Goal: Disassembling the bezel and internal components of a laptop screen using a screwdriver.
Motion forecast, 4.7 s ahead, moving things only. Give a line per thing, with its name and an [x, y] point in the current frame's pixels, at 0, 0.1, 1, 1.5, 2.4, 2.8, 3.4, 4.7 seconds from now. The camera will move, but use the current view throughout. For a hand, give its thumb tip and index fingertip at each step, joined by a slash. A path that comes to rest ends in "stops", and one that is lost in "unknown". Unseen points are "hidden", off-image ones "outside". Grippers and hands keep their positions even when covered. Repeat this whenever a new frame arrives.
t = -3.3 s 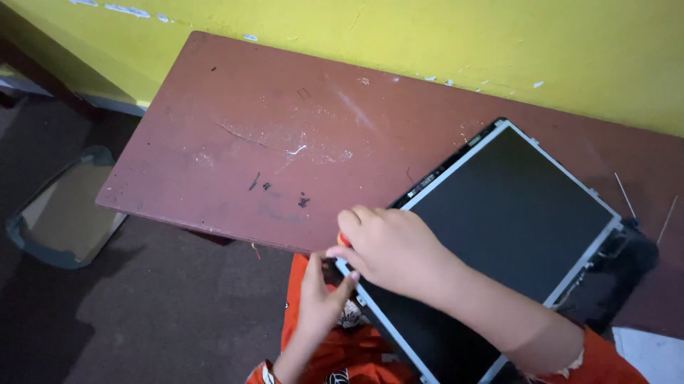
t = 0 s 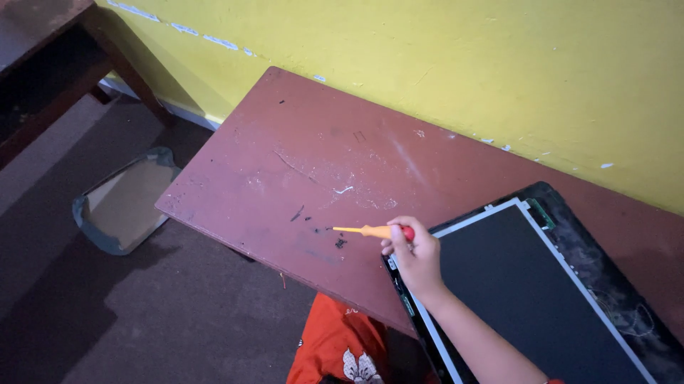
yellow screwdriver with red cap: [376, 231] [386, 232] [406, 240] [414, 241] [423, 246] [415, 249] [414, 237] [411, 243]
right hand: [394, 227]/[388, 226] [411, 223]/[401, 226] [427, 222]/[414, 233] [431, 223]/[422, 233] [429, 229]/[431, 237] [410, 241]/[412, 240] [405, 237]/[410, 224] [425, 247]/[400, 227]

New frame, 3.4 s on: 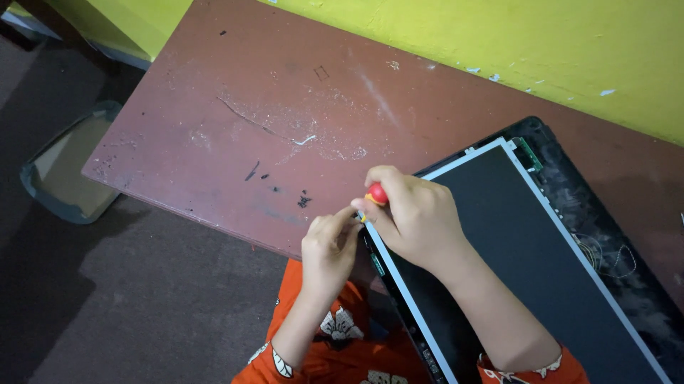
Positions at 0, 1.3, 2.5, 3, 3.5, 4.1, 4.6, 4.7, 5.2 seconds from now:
yellow screwdriver with red cap: [373, 199] [365, 209] [357, 199] [356, 199] [369, 209] [376, 210] [377, 217] [362, 210] [368, 206]
left hand: [356, 227]/[357, 209] [348, 222]/[366, 220] [356, 215]/[370, 208] [347, 211]/[362, 216] [359, 218]/[365, 218] [361, 216]/[367, 220] [365, 220]/[365, 221] [360, 214]/[362, 215] [357, 218]/[372, 219]
right hand: [362, 200]/[368, 184] [383, 213]/[351, 190] [392, 194]/[352, 186] [397, 197]/[354, 186] [361, 228]/[355, 164] [390, 208]/[365, 184] [347, 223]/[386, 206] [368, 228]/[357, 191] [399, 190]/[379, 197]

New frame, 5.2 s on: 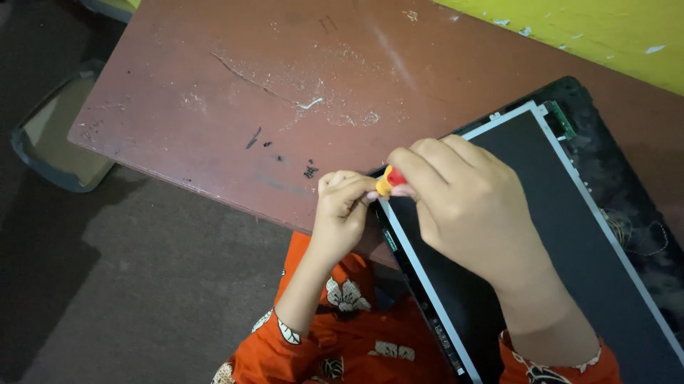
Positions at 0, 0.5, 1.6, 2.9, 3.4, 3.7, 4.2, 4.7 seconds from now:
yellow screwdriver with red cap: [388, 182] [401, 179] [313, 180] [345, 165] [391, 177] stops
laptop screen assembly: [534, 239] [534, 239] [505, 268] stops
small black screw: [279, 158] [279, 158] [279, 158] [288, 167] [318, 187] [336, 200] stops
left hand: [369, 192]/[386, 194] [377, 187]/[387, 185] [347, 262]/[339, 243] [345, 266]/[335, 242] [321, 217]/[307, 195] [297, 214]/[299, 198] [311, 216]/[311, 204] [333, 217]/[323, 200]
right hand: [425, 164]/[400, 172] [381, 155]/[437, 183] [330, 198]/[322, 183] [367, 165]/[366, 152] [423, 140]/[409, 157] [413, 142]/[404, 155] [400, 151]/[397, 161] [408, 148]/[404, 162]

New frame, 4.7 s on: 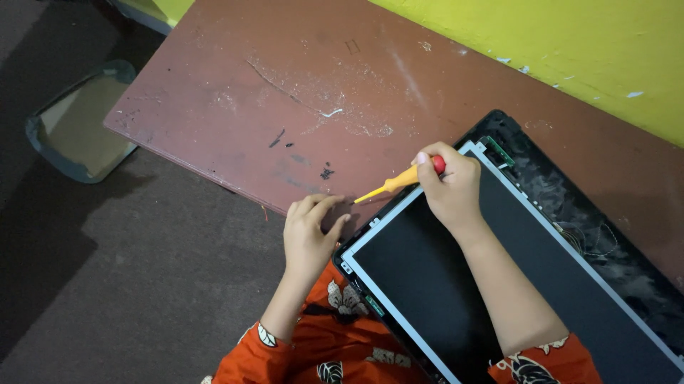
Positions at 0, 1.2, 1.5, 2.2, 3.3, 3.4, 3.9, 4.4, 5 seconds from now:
yellow screwdriver with red cap: [402, 179] [386, 182] [383, 183] [387, 182] [380, 187] [378, 185] [409, 183] [403, 192] [407, 209]
small black screw: [352, 202] [338, 198] [336, 199] [340, 196] hidden hidden hidden hidden hidden
left hand: [347, 216]/[339, 199] [341, 210]/[333, 194] [340, 211]/[334, 198] [342, 209]/[335, 197] [337, 205]/[337, 201] [338, 205]/[337, 202] [367, 218]/[363, 214] [378, 224]/[377, 219] [369, 221]/[382, 212]
right hand: [423, 155]/[418, 168] [402, 163]/[400, 169] [398, 166]/[397, 172] [400, 164]/[400, 171] [387, 174]/[392, 176] [379, 180]/[394, 159] [406, 177]/[425, 150] [384, 200]/[401, 184] [416, 217]/[397, 201]

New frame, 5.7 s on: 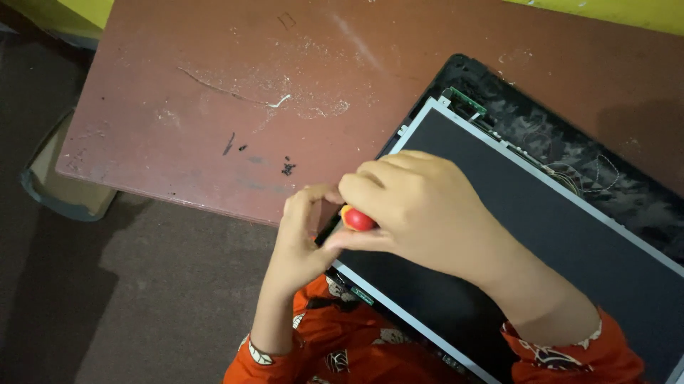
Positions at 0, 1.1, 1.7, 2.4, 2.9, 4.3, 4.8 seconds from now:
yellow screwdriver with red cap: [355, 218] [306, 187] [339, 214] [337, 214] [343, 213] [327, 178] [350, 224]
left hand: [352, 228]/[339, 201] [323, 206]/[332, 219] [350, 218]/[340, 211] [334, 213]/[342, 219] [332, 214]/[343, 218] [340, 200]/[341, 203] [345, 211]/[352, 207]
right hand: [320, 239]/[371, 205] [331, 232]/[334, 206] [324, 252]/[361, 219] [341, 242]/[336, 211] [341, 245]/[349, 208] [335, 208]/[355, 206] [346, 228]/[358, 222]

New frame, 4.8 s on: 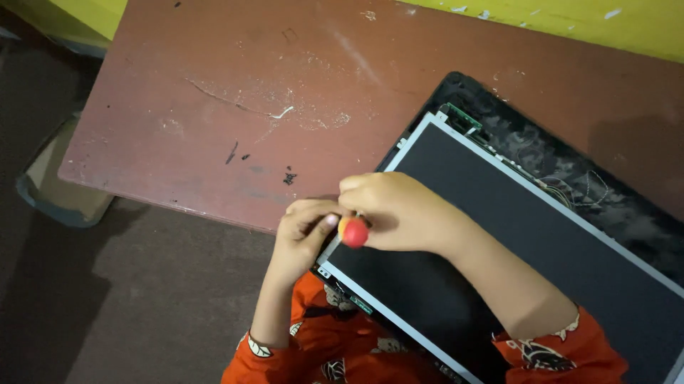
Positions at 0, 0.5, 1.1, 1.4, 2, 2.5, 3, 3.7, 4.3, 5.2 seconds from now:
yellow screwdriver with red cap: [351, 229] [408, 178] [555, 124] [537, 120] [427, 203] [405, 207] [396, 207] [394, 220] [375, 233] [355, 247]
laptop screen assembly: [495, 259] [495, 259] [505, 256] [518, 258] [511, 246] stops
left hand: [345, 217]/[351, 213] [244, 160]/[241, 154] [344, 193]/[350, 198] [349, 231]/[350, 240] [334, 257]/[337, 257] [346, 237]/[344, 234] [344, 239]/[343, 235] [332, 243]/[327, 217] [344, 241]/[348, 231] [340, 240]/[349, 238]
right hand: [346, 233]/[358, 227] [355, 166]/[374, 186] [511, 105]/[507, 108] [491, 102]/[487, 112] [384, 199]/[371, 216] [364, 213]/[362, 225] [359, 214]/[359, 229] [359, 223]/[363, 232] [343, 247]/[350, 235] [349, 240]/[342, 245]

